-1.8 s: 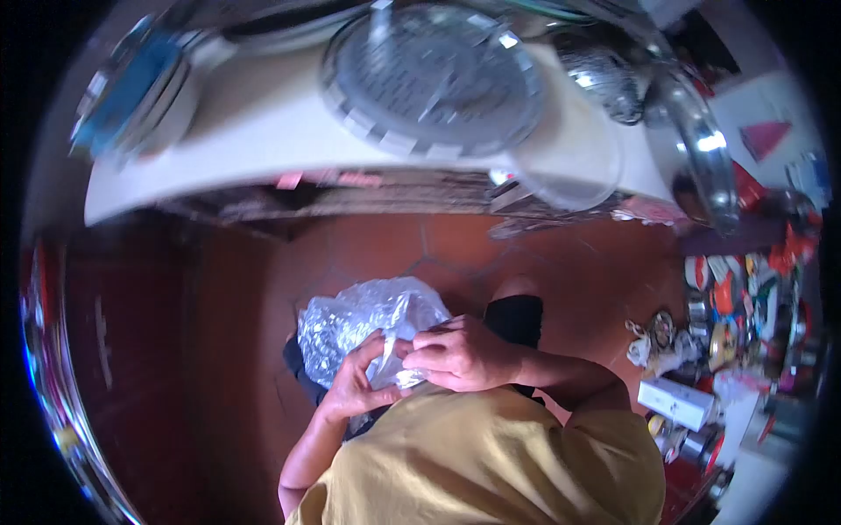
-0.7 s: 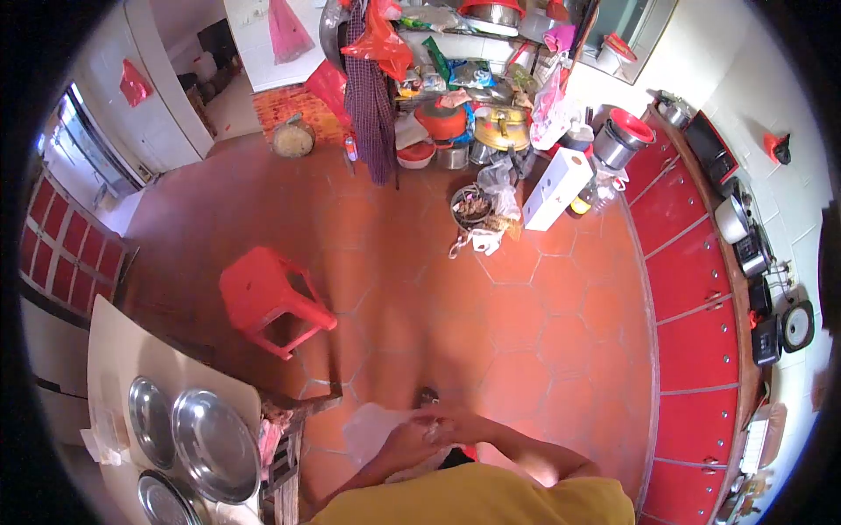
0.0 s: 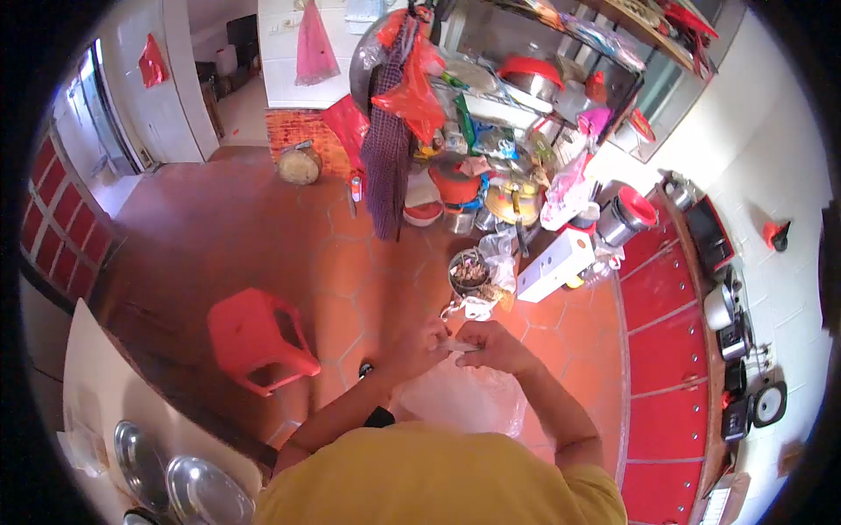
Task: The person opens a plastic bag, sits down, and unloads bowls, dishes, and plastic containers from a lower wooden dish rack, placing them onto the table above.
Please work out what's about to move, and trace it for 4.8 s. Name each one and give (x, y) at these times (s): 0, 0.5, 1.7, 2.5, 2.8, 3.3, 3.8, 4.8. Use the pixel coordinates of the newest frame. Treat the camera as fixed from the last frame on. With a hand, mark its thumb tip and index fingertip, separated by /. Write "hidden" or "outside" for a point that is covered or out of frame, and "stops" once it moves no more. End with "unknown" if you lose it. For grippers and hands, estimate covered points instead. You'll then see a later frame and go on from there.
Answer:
large clear plastic bag: (460, 394) (410, 170) (418, 38) (396, 87) stops
left hand: (449, 352)/(447, 339) (396, 141)/(406, 140) (408, 13)/(399, 10) (387, 218)/(380, 220) (382, 362)/(375, 366) (421, 472)/(424, 476) (461, 484)/(466, 479) outside
right hand: (459, 362)/(455, 345) (424, 128)/(419, 126) (416, 13)/outside (387, 147)/(382, 126) (367, 254)/(352, 245) (338, 367)/(321, 371) (324, 480)/(313, 482) (296, 485)/(289, 478)

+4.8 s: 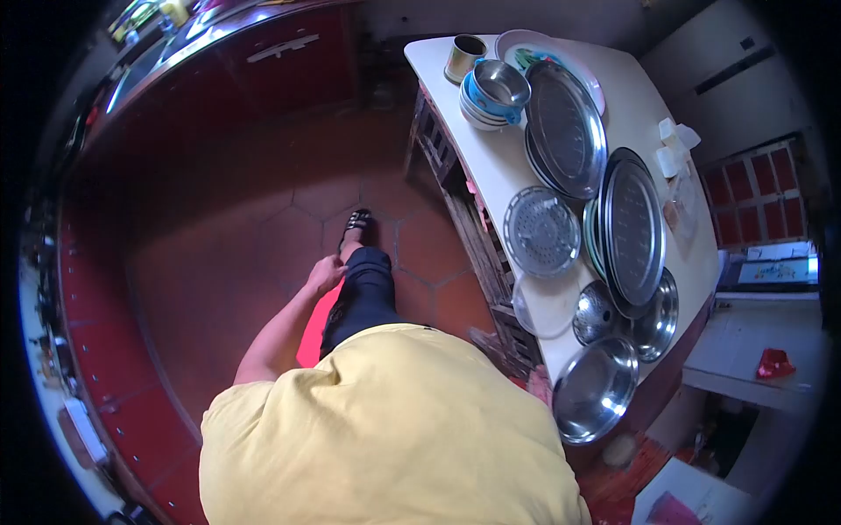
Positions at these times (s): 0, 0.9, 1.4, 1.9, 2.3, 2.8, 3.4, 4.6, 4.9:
left hand: (347, 268)/(341, 267) (338, 225)/(333, 203) (331, 232)/(329, 210) (329, 231)/(328, 209) (339, 224)/(339, 205) stops
right hand: (504, 378)/(511, 374) (402, 284)/(423, 275) (404, 302)/(421, 294) (446, 274)/(452, 271) (491, 268)/(491, 268) (508, 263)/(510, 263) (553, 270)/(556, 270) (594, 228)/(605, 230) (597, 229)/(610, 227)

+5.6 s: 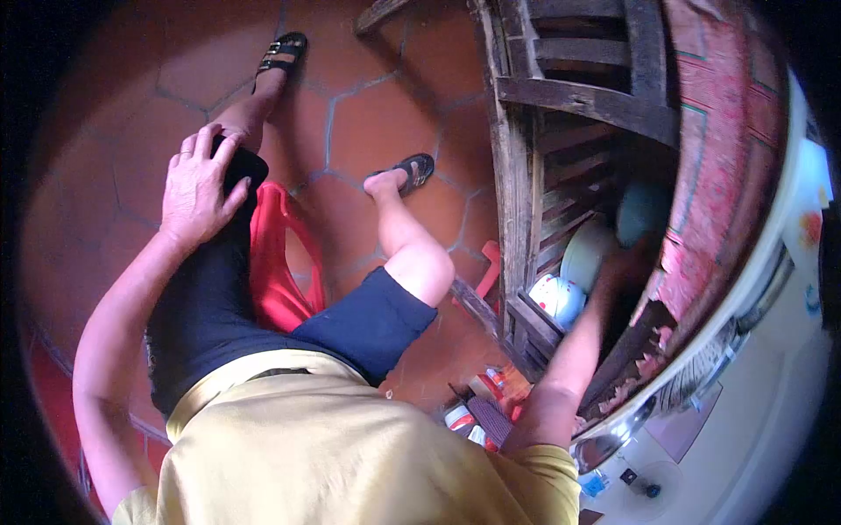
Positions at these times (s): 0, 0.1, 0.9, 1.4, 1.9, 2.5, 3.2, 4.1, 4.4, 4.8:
turquoise bowl with steel interior: (640, 213) (618, 206) (473, 457) (338, 375) (322, 365) (336, 370) (330, 349) (311, 331) (329, 381) (333, 381)
left hand: (237, 180)/(235, 133) (233, 184)/(230, 135) (224, 206)/(213, 168) (220, 342)/(291, 325) (211, 336)/(264, 319) (234, 332)/(288, 325) (213, 329)/(267, 318) (183, 302)/(237, 287) (229, 422)/(224, 411) (280, 460)/(265, 434)
right hand: (624, 229)/(654, 215) (600, 233)/(633, 213) (467, 459)/(449, 479) (350, 459)/(335, 480) (287, 499)/(319, 458) (316, 497)/(381, 450) (378, 433)/(440, 410) (405, 446)/(427, 412) (384, 481)/(470, 407) (366, 482)/(455, 445)

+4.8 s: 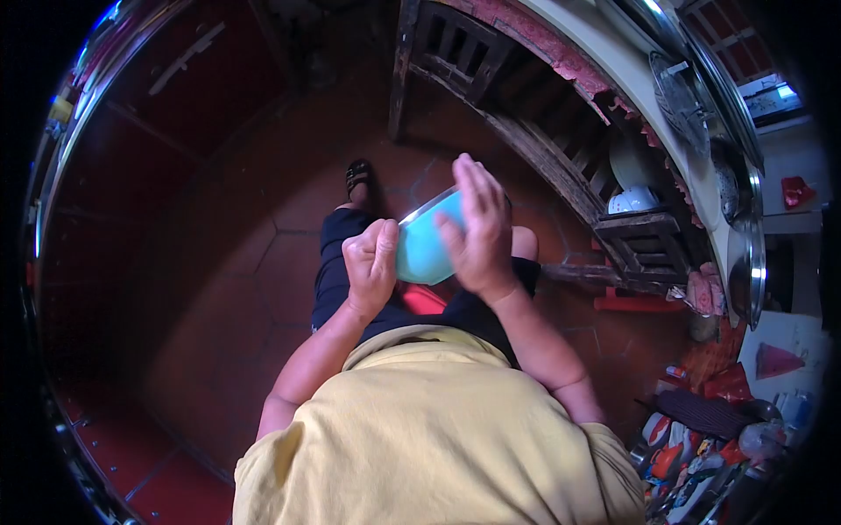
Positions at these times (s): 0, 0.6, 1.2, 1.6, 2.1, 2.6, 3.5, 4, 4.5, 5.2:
turquoise bowl with steel interior: (435, 236) (423, 237) (444, 226) (471, 175) (495, 195) (763, 92) (738, 90) stops
left hand: (391, 223)/(390, 249) (352, 225)/(377, 248) (408, 223)/(410, 218) (514, 268)/(510, 238) (512, 296)/(523, 286) (394, 248)/(400, 221) (357, 236)/(345, 212) (358, 228)/(347, 205) (360, 227)/(351, 203) unknown
right hand: (435, 214)/(459, 163) (597, 179)/(522, 141) (504, 180)/(485, 157) (513, 208)/(479, 189) (561, 245)/(579, 232) (789, 149)/(783, 144) (647, 206)/(654, 187) (627, 174)/(613, 172) (640, 186)/(633, 180) (631, 159)/(628, 161)

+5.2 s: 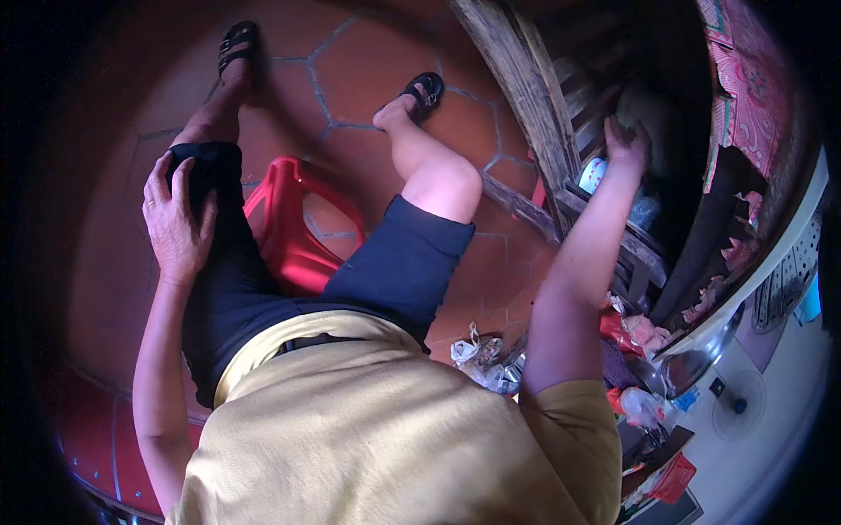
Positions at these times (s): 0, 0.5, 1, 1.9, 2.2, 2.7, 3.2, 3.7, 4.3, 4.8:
small crumpled clear plastic bag: (644, 211) hidden hidden hidden (635, 210) (638, 140) (392, 298) (366, 306) (349, 342) (326, 362)
right hand: (637, 126)/(630, 121) (618, 149)/(630, 164) (617, 200)/(630, 169) (634, 191)/(640, 162) (636, 196)/(649, 171) (639, 173)/(651, 147) (438, 285)/(455, 227) (466, 267)/(470, 255) (478, 265)/(481, 267) (386, 300)/(375, 308)

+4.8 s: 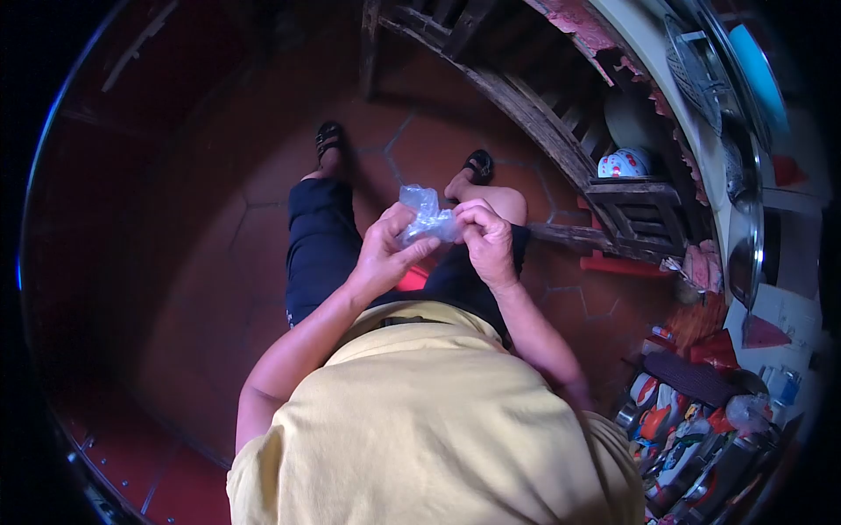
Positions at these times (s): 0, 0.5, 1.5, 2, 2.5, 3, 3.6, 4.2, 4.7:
small crumpled clear plastic bag: (427, 219) (423, 189) (360, 178) (240, 162) (179, 212) (165, 232) (158, 204) (173, 213) (280, 225)
left hand: (434, 240)/(428, 234) (358, 177)/(366, 189) (392, 223)/(389, 220) (271, 159)/(265, 172) (222, 175)/(222, 183) (200, 204)/(211, 198) (129, 235)/(135, 223) (160, 222)/(172, 214) (308, 263)/(335, 277)
right hand: (466, 227)/(458, 226) (488, 221)/(484, 211) (463, 202)/(470, 181) (461, 199)/(463, 179) (420, 239)/(416, 220) (379, 257)/(367, 234) (404, 269)/(399, 245) (403, 265)/(398, 241) (327, 301)/(279, 263)

